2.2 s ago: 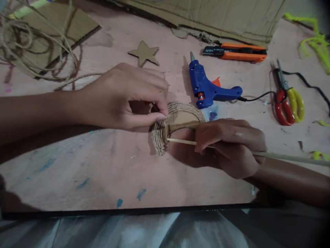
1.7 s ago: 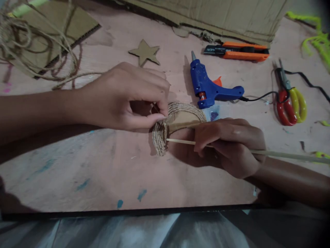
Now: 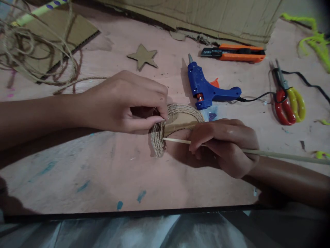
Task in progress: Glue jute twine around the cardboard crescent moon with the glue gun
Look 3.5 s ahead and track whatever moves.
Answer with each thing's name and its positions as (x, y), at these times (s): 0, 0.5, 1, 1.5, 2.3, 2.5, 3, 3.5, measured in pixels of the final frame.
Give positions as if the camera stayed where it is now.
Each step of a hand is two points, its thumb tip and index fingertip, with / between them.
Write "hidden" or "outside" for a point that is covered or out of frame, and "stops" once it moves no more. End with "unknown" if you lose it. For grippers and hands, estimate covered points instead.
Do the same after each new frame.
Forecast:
wooden stick: (247, 151) (245, 149) (245, 149) (243, 148) (240, 148) (243, 147) stops
left hand: (163, 117)/(162, 126) (168, 115)/(167, 118) (167, 117)/(164, 117) (167, 117)/(165, 117) (167, 115)/(166, 113) stops
right hand: (199, 139)/(195, 157) (197, 137)/(193, 155) (197, 138)/(193, 154) (198, 138)/(194, 157) (197, 135)/(190, 151) (199, 133)/(193, 152) stops

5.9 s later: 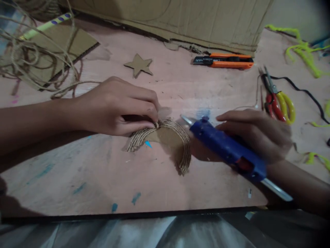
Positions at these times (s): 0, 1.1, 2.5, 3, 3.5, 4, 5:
blue hot glue gun: (227, 147) (198, 150) (199, 151) (199, 150) (200, 150) stops
right hand: (198, 140)/(203, 127) (195, 141)/(194, 139) (195, 138)/(195, 140) (194, 142)/(197, 141) (197, 145)/(198, 139) (200, 149)/(201, 140) (199, 142)/(200, 140)

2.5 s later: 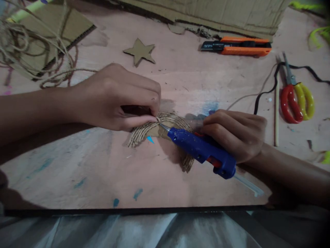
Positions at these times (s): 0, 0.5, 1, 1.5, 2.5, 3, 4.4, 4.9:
blue hot glue gun: (204, 147) (205, 147) (205, 147) (207, 146) (208, 147) hidden (212, 146) (212, 146)
jute twine: (78, 69) (80, 69) (81, 69) (80, 69) (81, 70) (80, 75) hidden (79, 85)
right hand: (200, 134)/(200, 136) (200, 139)/(203, 137) (203, 141)/(203, 135) (207, 146)/(207, 136) (206, 139)/(206, 137) unknown

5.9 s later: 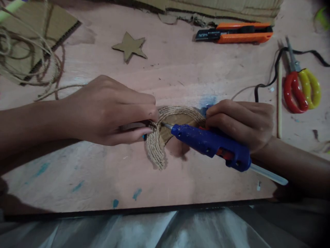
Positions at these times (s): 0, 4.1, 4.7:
blue hot glue gun: (212, 142) (219, 137) (223, 135)
jute twine: (67, 87) (62, 87) (60, 86)
right hand: (208, 136)/(206, 129) (190, 136)/(199, 121) (215, 128)/(215, 128)

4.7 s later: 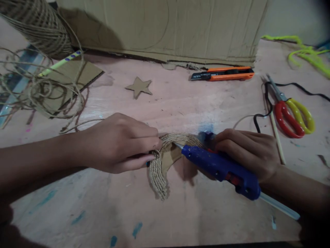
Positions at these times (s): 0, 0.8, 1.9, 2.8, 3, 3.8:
blue hot glue gun: (222, 166) (240, 160) (196, 113) stops
jute twine: (82, 123) (83, 122) (71, 116) (70, 118) (71, 118) (79, 119)
left hand: (154, 154)/(155, 153) (154, 155)/(154, 155) (157, 158)/(147, 153) (159, 155)/(148, 151) (156, 154)/(148, 148) (154, 152)/(149, 144)
right hand: (215, 155)/(215, 154) (234, 150)/(219, 143) (265, 124)/(279, 125) unknown

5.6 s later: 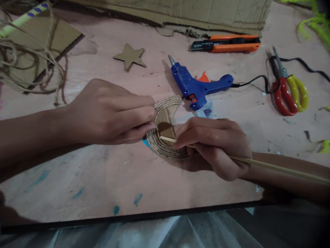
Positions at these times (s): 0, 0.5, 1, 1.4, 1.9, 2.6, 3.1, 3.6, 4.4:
wooden stick: (246, 161) (245, 163) (243, 164) (243, 163) (244, 161) (253, 160) (213, 167) (201, 159) (204, 164)
right hand: (194, 143)/(177, 154) (192, 144)/(177, 155) (191, 143)/(173, 153) (191, 142)/(173, 153) (189, 143)/(173, 151) (197, 137)/(184, 148) (177, 157)/(170, 149) (179, 149)/(166, 148) (176, 151)/(168, 149)

